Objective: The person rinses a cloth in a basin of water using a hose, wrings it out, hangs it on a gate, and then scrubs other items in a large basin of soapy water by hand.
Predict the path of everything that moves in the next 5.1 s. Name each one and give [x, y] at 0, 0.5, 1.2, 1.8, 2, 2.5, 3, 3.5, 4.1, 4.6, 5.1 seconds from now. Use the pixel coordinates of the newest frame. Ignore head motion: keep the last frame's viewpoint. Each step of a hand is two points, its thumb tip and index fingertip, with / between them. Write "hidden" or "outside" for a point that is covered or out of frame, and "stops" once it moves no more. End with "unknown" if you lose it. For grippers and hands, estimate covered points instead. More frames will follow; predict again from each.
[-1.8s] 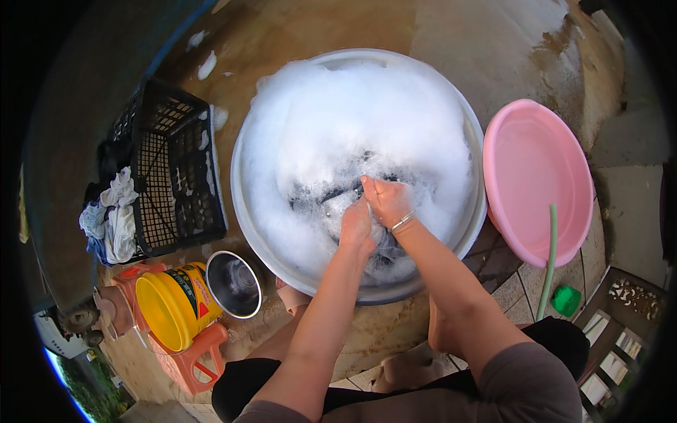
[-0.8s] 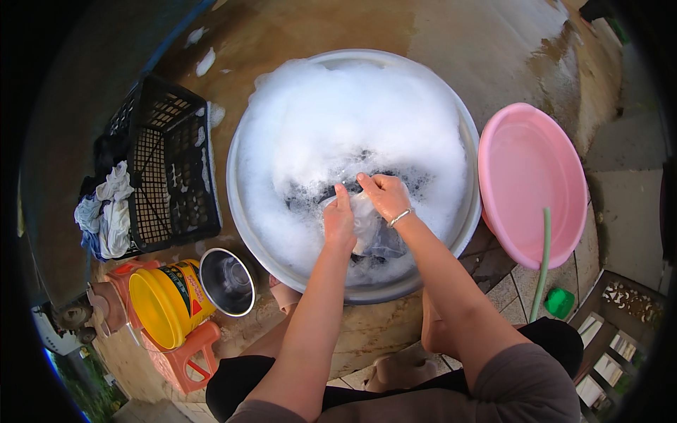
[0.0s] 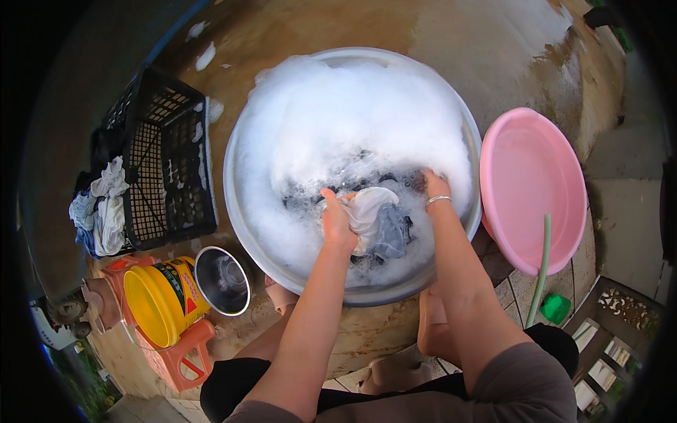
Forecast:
grey and white cloth: [377, 221] [360, 213] [366, 213] [364, 218] [357, 233] [352, 224] [355, 214] [362, 198] [353, 210] [351, 202] [362, 208]
left hand: [325, 189]/[360, 192] [327, 176]/[346, 184] [354, 180]/[368, 185] [319, 181]/[342, 179] [332, 182]/[348, 189] [285, 179]/[296, 187] [344, 203]/[357, 204] [349, 169]/[346, 186] [326, 180]/[346, 187] [332, 184]/[351, 186] [391, 235]/[385, 196]
right hand: [428, 165]/[424, 171] [363, 169]/[368, 184] [362, 171]/[371, 185] [361, 166]/[371, 174] [330, 195]/[354, 207] [362, 213]/[371, 212] [361, 197]/[364, 210] [355, 190]/[359, 191] [334, 199]/[348, 197] [339, 204]/[351, 196] [348, 189]/[334, 173]

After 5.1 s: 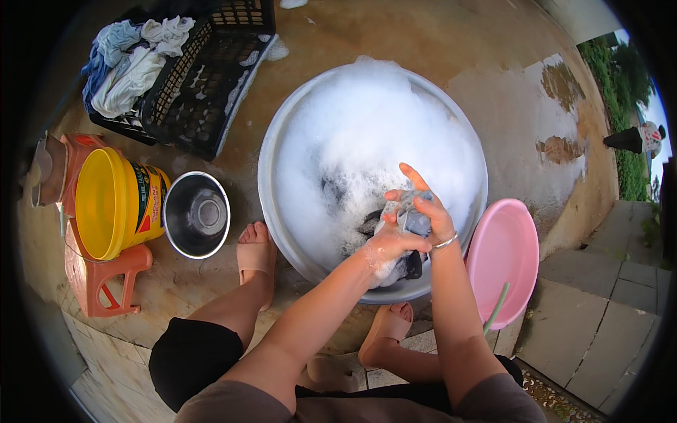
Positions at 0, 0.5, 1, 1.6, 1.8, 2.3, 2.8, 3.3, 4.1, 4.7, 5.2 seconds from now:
grey and white cloth: [410, 215] [407, 228] [367, 209] [364, 204] [367, 205] [361, 221] [358, 210] [390, 213] [384, 231] [394, 227] [392, 233]
left hand: [427, 245]/[423, 214] [424, 242]/[410, 228] [375, 215]/[362, 214] [368, 211]/[360, 198] [368, 208]/[360, 195] [357, 220]/[344, 206] [361, 193]/[360, 195] [375, 206]/[361, 212] [390, 193]/[390, 204] [380, 178]/[391, 202] [392, 197]/[398, 208]
right hand: [415, 194]/[401, 176] [404, 202]/[398, 205] [431, 205]/[435, 207] [407, 210]/[401, 208] [383, 216]/[386, 212] [387, 215]/[389, 211] [345, 213]/[354, 223] [411, 202]/[415, 188] [399, 192]/[398, 192] [407, 182]/[403, 207] [397, 182]/[400, 202]

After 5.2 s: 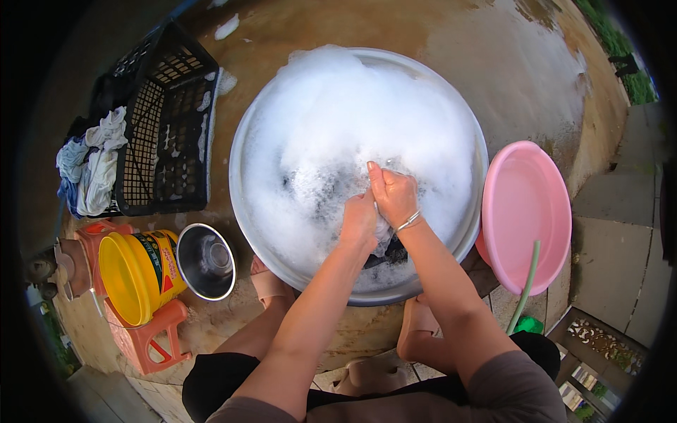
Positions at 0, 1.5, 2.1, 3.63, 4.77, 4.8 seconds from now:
grey and white cloth: [380, 227] [359, 216] [358, 232] [365, 226] [360, 241] [363, 230]
left hand: [372, 187]/[381, 198] [322, 174]/[344, 190] [350, 187]/[362, 200] [336, 187]/[352, 205] [355, 191]/[364, 196] [355, 189]/[364, 195]
right hand: [362, 174]/[376, 193] [371, 178]/[378, 199] [345, 197]/[356, 207] [392, 175]/[392, 191] [345, 193]/[361, 204] [348, 188]/[364, 199]

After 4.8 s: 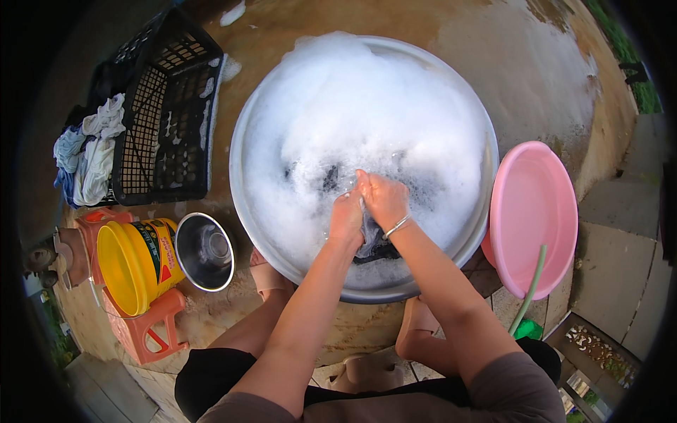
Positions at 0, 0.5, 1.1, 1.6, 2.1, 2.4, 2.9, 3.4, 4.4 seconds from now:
grey and white cloth: [368, 224] [367, 205] [364, 223] [363, 230] [372, 215] [360, 218] [364, 212] [375, 218] [393, 213]
left hand: [362, 182]/[371, 188] [347, 180]/[366, 193] [356, 165]/[367, 185] [354, 178]/[369, 195] [368, 179]/[366, 199] [343, 180]/[357, 197] [342, 172]/[353, 180] [377, 199]/[375, 195] [412, 221]/[402, 212]
right hand: [354, 181]/[370, 193] [378, 175]/[378, 192] [356, 180]/[359, 184] [350, 193]/[361, 205] [378, 180]/[376, 186] [365, 195]/[368, 194] [358, 220]/[371, 205] [372, 179]/[383, 182] [375, 175]/[372, 189]

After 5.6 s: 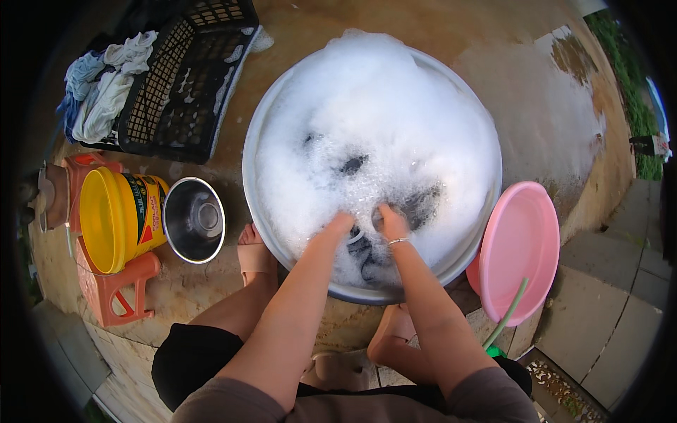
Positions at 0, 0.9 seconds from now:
grey and white cloth: [365, 224] [364, 275]
left hand: [371, 215]/[363, 215] [352, 211]/[328, 194]
right hand: [387, 213]/[387, 206] [392, 274]/[409, 279]

